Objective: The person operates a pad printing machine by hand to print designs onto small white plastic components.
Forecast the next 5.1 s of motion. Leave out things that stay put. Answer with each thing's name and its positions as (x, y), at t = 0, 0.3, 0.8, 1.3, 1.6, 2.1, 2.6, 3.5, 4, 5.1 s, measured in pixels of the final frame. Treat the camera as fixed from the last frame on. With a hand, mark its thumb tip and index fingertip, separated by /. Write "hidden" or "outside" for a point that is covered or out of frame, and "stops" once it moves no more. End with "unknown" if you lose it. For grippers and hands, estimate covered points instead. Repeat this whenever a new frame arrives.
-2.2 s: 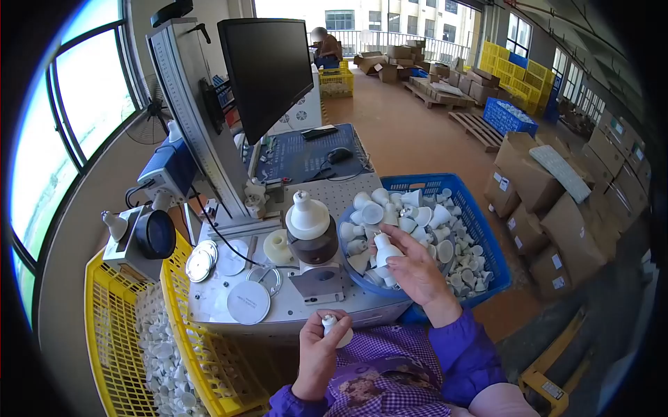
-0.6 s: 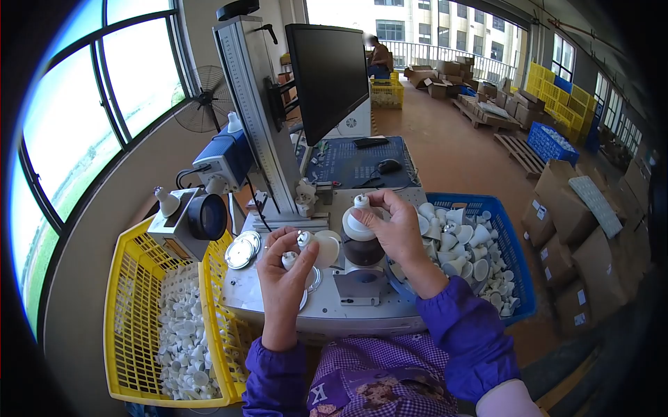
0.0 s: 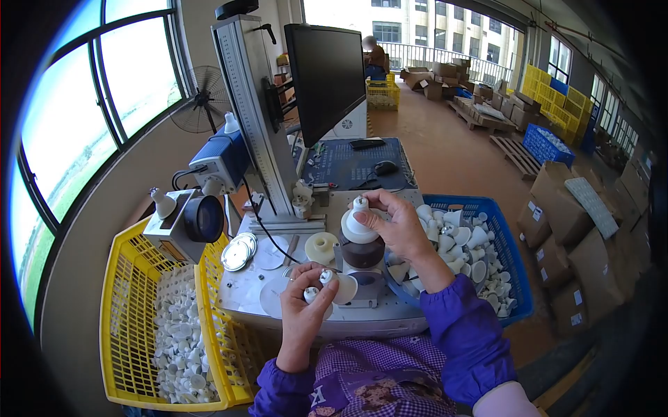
white plastic lamp cup: (317, 302) (325, 310) (335, 330) (342, 340) (347, 344) (351, 347) (341, 304) (297, 301) (319, 325) hidden
white plastic lamp cup: (339, 286) (344, 295) (350, 319) (357, 329) (363, 333) (367, 337) (364, 293) (323, 276) (341, 306) hidden
white plastic lamp cup: (361, 219) (360, 217) (360, 217) (360, 217) (360, 217) (360, 217) (360, 217) (323, 289) (341, 315) hidden
white plastic lamp cup: hidden hidden (465, 236) (463, 231) (481, 215) (493, 226) (456, 242) (357, 218) (357, 219) (349, 219)
left hand: (336, 284)/(330, 275) (344, 293)/(339, 285) (351, 314)/(348, 308) (358, 325)/(355, 319) (364, 329)/(361, 323) (368, 334)/(366, 326) (367, 290)/(361, 279) (317, 284)/(317, 276) (336, 310)/(337, 308) (189, 331)/(180, 328)
right hand: (355, 215)/(358, 202) (376, 210)/(378, 196) (463, 238)/(465, 230) (456, 238)/(460, 225) (488, 211)/(482, 204) (501, 220)/(497, 215) (461, 239)/(461, 226) (357, 215)/(357, 199) (356, 217)/(361, 198) (484, 216)/(487, 211)

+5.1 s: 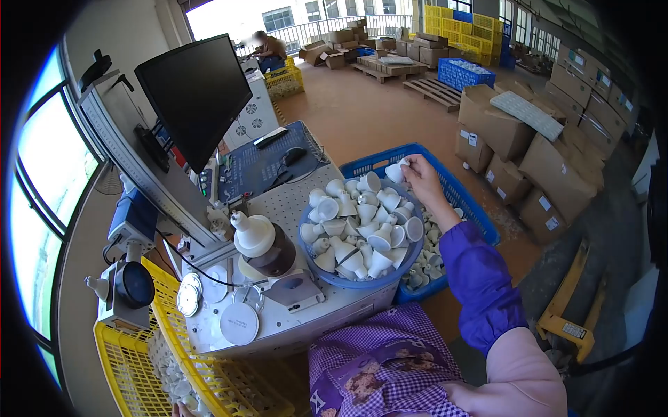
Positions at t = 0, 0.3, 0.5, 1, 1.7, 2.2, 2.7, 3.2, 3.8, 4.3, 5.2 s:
white plastic lamp cup: (250, 231) (250, 231) (250, 231) (250, 231) (232, 290) (275, 305) (295, 310) (305, 316) (340, 336) (347, 340) (280, 318)
white plastic lamp cup: (397, 171) (410, 180) (409, 197) (388, 219) (250, 230) stops
white plastic lamp cup: hidden hidden hidden hidden hidden hidden hidden hidden (369, 179) (354, 208) (346, 243)
left hand: (179, 388)/(172, 389) (190, 376)/(181, 372) (230, 351)/(222, 345) (267, 302)/(250, 288) (214, 290)/(212, 277) (256, 305)/(256, 295) (283, 307)/(283, 299) (290, 313)/(292, 305) (329, 334)/(330, 327) (335, 338)/(336, 332) (275, 302)/(268, 299)
right hand: (398, 169)/(400, 162) (419, 174)/(416, 171) (417, 192)/(414, 187) (394, 213)/(388, 202) (238, 231)/(241, 215) (239, 232)/(243, 214) (240, 229)/(241, 216) (256, 200)/(254, 192) (366, 187)/(363, 173) (341, 212)/(337, 201) (329, 252)/(332, 240)

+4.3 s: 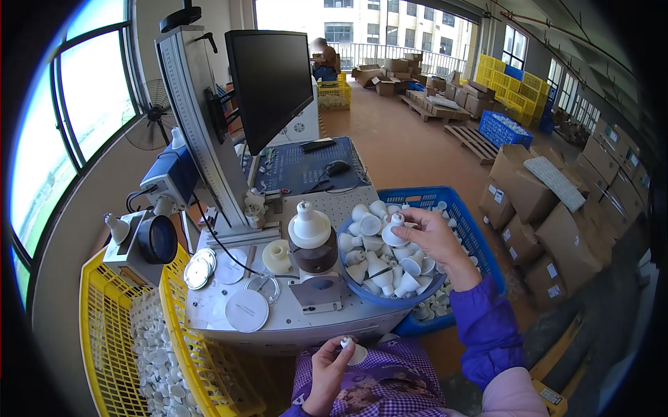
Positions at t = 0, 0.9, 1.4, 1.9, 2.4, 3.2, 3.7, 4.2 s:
white plastic lamp cup: (354, 351) (301, 315) (251, 249) (284, 314) (303, 325) (318, 351) (327, 355) (335, 358)
white plastic lamp cup: (308, 221) (308, 221) (275, 236) (299, 297) (322, 310) (335, 338) (345, 344) (353, 346)
white plastic lamp cup: (396, 230) (382, 260) (316, 219) (310, 222) stops
white plastic lamp cup: hidden hidden hidden hidden hidden (396, 211) (392, 220) (390, 230)
left hand: (351, 344)/(352, 339) (316, 296)/(308, 291) (273, 231)/(263, 222) (292, 294)/(289, 286) (317, 307)/(316, 302) (332, 334)/(329, 329) (342, 339)/(340, 335) (349, 343)/(346, 337)
right hand: (394, 229)/(391, 219) (378, 261)/(381, 252) (307, 217)/(319, 209) (294, 218)/(309, 213) (299, 219)/(303, 213) (393, 216)/(396, 208) (390, 217)/(393, 214) (392, 227)/(392, 217)

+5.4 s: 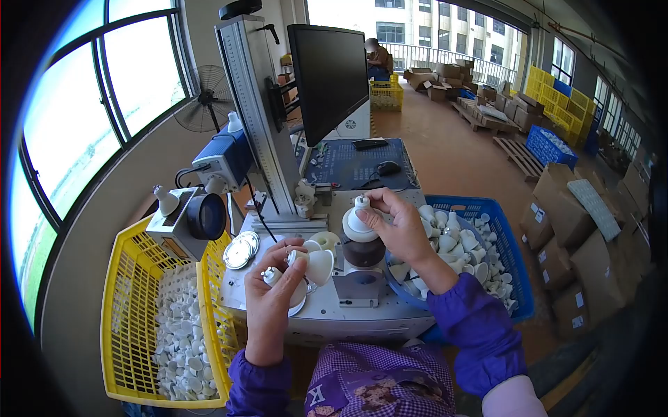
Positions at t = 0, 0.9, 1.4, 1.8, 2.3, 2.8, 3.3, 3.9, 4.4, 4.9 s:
white plastic lamp cup: (284, 286) (288, 317) (237, 331) (179, 351) hidden hidden hidden hidden hidden hidden
white plastic lamp cup: (307, 253) (312, 291) (252, 304) hidden hidden hidden hidden hidden hidden hidden
white plastic lamp cup: (312, 265) (310, 305) (246, 314) (185, 335) hidden hidden hidden hidden hidden hidden
white plastic lamp cup: (361, 216) (362, 215) (362, 215) (362, 215) (362, 215) (362, 215) (319, 245) (335, 281) (347, 301) (364, 321)
white plastic lamp cup: hidden hidden (452, 232) (456, 220) (447, 231) (428, 233) (362, 215) stops
left hand: (304, 262)/(305, 252) (304, 300)/(306, 294) (237, 309)/(240, 304) (175, 335)/(176, 333) (200, 329)/(192, 323) (340, 252)/(331, 238) (319, 240)/(313, 230) (335, 277)/(331, 268) (349, 297)/(347, 289) (367, 316)/(366, 309)
right hand: (359, 210)/(362, 199) (407, 201)/(407, 187) (454, 240)/(445, 230) (455, 229)/(452, 217) (450, 230)/(450, 218) (425, 234)/(430, 220) (364, 210)/(364, 198) (360, 214)/(359, 200) (419, 194)/(416, 183) (462, 239)/(471, 236)

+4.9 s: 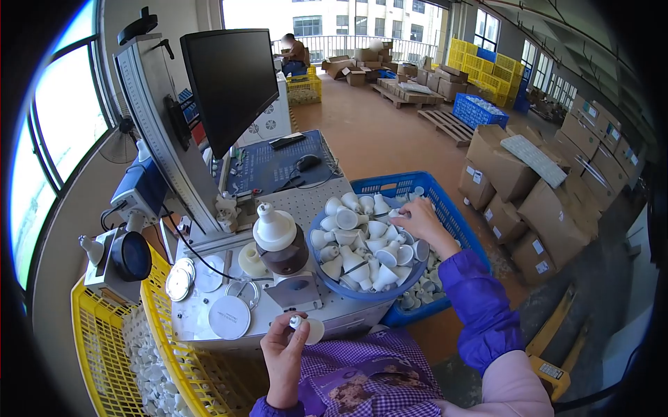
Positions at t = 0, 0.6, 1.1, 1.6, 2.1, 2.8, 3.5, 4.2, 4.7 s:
white plastic lamp cup: (307, 328) (327, 338) (281, 318) (256, 221) (218, 294) (251, 313) (283, 348) (295, 358) (299, 362)
white plastic lamp cup: (272, 223) (272, 223) (272, 223) (276, 220) (241, 274) (273, 296) (301, 334) (314, 344) (319, 348)
white plastic lamp cup: (398, 215) (389, 223) (372, 237) (331, 218) (271, 222) stops
left hand: (305, 324)/(303, 317) (324, 333)/(323, 324) (288, 300)/(284, 301) (275, 216)/(259, 204) (231, 271)/(225, 261) (266, 294)/(261, 284) (298, 331)/(294, 325) (310, 342)/(306, 335) (317, 347)/(312, 340)
right hand: (393, 220)/(403, 214) (388, 220)/(384, 214) (372, 233)/(367, 227) (331, 215)/(325, 203) (264, 224)/(266, 204) (272, 223)/(271, 200) (423, 253)/(424, 226) (414, 254)/(414, 240) (415, 250)/(408, 241)

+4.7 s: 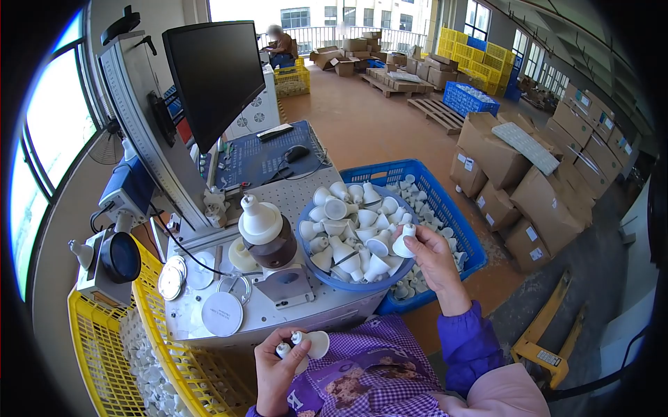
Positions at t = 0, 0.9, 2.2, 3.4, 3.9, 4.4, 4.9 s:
white plastic lamp cup: (292, 358) (294, 359) (283, 356) (161, 351) hidden hidden hidden
white plastic lamp cup: (312, 342) (313, 346) (305, 339) (162, 322) hidden hidden hidden
white plastic lamp cup: (257, 216) (257, 216) (257, 216) (170, 328) (148, 370) hidden hidden
white plastic lamp cup: (406, 242) (394, 256) (385, 261) (263, 212) stops
left hand: (309, 342)/(303, 335) (309, 345)/(307, 336) (304, 341)/(298, 328) (152, 328)/(152, 321) (136, 370)/(138, 369) (151, 381)/(153, 381) (155, 378)/(151, 377)
right hand: (406, 239)/(399, 229) (395, 253)/(388, 243) (384, 258)/(378, 248) (244, 214)/(249, 201) (248, 215)/(246, 202) (320, 175)/(318, 165) (345, 215)/(326, 206)

